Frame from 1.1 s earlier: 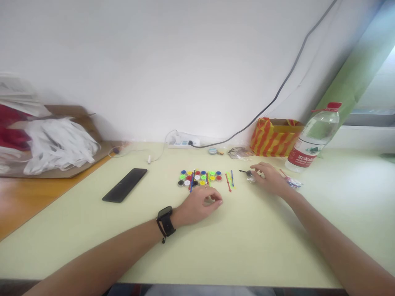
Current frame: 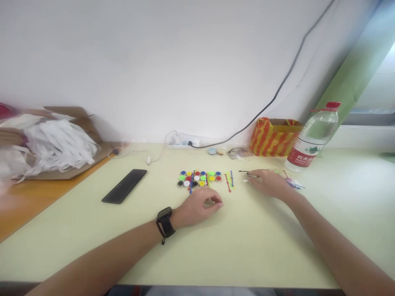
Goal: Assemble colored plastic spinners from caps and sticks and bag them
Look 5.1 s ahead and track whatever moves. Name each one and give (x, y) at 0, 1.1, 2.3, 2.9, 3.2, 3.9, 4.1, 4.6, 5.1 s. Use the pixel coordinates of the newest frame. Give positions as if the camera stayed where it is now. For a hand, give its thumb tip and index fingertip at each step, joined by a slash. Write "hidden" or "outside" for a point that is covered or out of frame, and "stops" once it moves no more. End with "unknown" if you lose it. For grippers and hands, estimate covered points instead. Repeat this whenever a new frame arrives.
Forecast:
black plastic spinner: (248, 173) (252, 175) (258, 175) stops
red plastic stick: (227, 183) (227, 183) (227, 183) (227, 184) (226, 184) (228, 193) (230, 195) stops
left hand: (222, 205)/(222, 207) (222, 207)/(221, 209) (214, 197)/(218, 192) (213, 196)/(214, 185) (210, 197)/(214, 184) (209, 193)/(209, 192) (209, 193)/(210, 192) (210, 193)/(215, 186) (212, 199)/(221, 195)
right hand: (251, 179)/(249, 176) (255, 180)/(250, 176) (236, 190)/(227, 183) (233, 194)/(225, 189) (233, 194)/(224, 185) (232, 195)/(227, 196) (233, 194)/(230, 198) (235, 193)/(233, 197) (235, 195)/(234, 197)

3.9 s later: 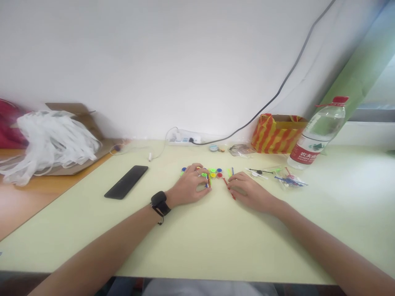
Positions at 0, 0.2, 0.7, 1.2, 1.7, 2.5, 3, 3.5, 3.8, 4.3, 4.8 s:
red plastic stick: (229, 189) (231, 192) (232, 189) (233, 189) (230, 185) (228, 188) (230, 189) (228, 183) (229, 177) stops
left hand: (210, 190)/(210, 188) (210, 190)/(211, 189) (211, 189)/(216, 183) (213, 196)/(222, 191) (214, 195)/(221, 189) (218, 201)/(220, 205) stops
right hand: (233, 191)/(228, 193) (235, 190)/(231, 195) (236, 190)/(234, 194) (236, 191)/(235, 194) (236, 193)/(236, 194) (227, 200)/(231, 199) (234, 194)/(237, 201) (236, 190)/(228, 194) (233, 192)/(223, 180) (234, 185)/(227, 188) (231, 193)/(223, 182)

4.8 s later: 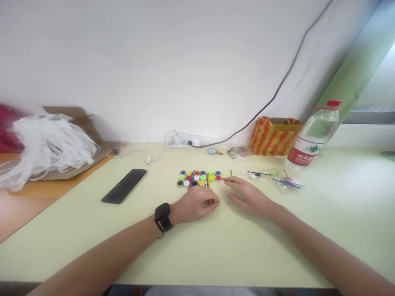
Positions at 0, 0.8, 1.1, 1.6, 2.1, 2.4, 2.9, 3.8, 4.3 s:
red plastic stick: (226, 180) (222, 183) (224, 181) (229, 179) (229, 178) (230, 182) (226, 203) (227, 204) (226, 194)
red plastic cap: (218, 178) (218, 178) (218, 178) (218, 178) (218, 178) (218, 180) (223, 209) (218, 204) (219, 199)
left hand: (217, 203)/(220, 207) (217, 204)/(219, 207) (217, 204)/(219, 207) (217, 204)/(219, 207) (217, 204)/(219, 208) (217, 204)/(219, 207) (224, 215)/(224, 205) (219, 211)/(220, 208) (223, 208)/(222, 203)
right hand: (230, 196)/(222, 185) (230, 197)/(222, 189) (230, 196)/(223, 185) (232, 191)/(227, 184) (232, 191)/(227, 183) (231, 192)/(229, 192) (229, 203)/(247, 203) (225, 203)/(244, 204) (231, 192)/(232, 195)

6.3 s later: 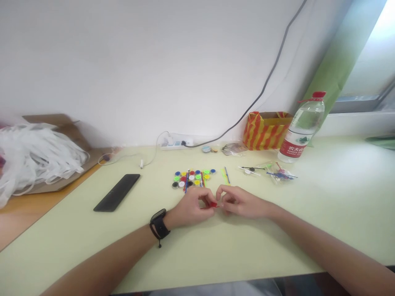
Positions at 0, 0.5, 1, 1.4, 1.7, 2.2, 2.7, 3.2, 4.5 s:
red plastic stick: (217, 204) (216, 199) (216, 190) (218, 194) stops
red plastic cap: (213, 205) (215, 194) (213, 187) (215, 192) stops
left hand: (212, 210)/(216, 209) (218, 197)/(217, 195) (214, 193)/(213, 184) (215, 197)/(214, 189) stops
right hand: (223, 208)/(221, 204) (223, 191)/(220, 185) (224, 194)/(221, 170) (228, 186)/(230, 205) (227, 186)/(221, 174) (222, 191)/(226, 188) (223, 195)/(222, 171) (223, 189)/(229, 191) (223, 190)/(230, 196)

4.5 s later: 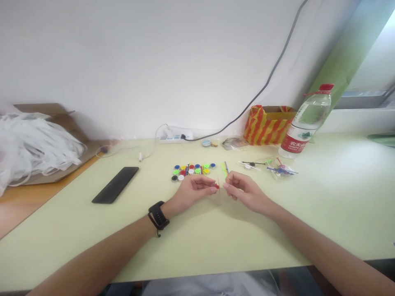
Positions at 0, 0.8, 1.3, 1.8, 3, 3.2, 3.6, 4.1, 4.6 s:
right hand: (223, 184)/(230, 191) (222, 188)/(219, 177) (227, 177)/(235, 191) (221, 187)/(222, 186) (221, 188)/(224, 186) (221, 188)/(222, 186) (224, 188)/(219, 173) (222, 185)/(227, 186) (221, 189)/(223, 185)

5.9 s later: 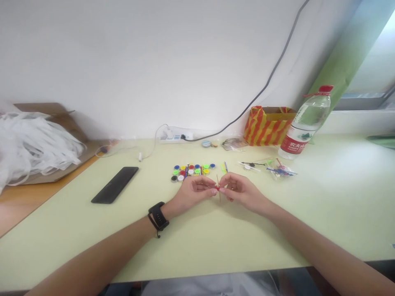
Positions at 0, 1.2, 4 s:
red plastic stick: (218, 188) (217, 188) (247, 174)
red plastic cap: (217, 188) (215, 187) (245, 175)

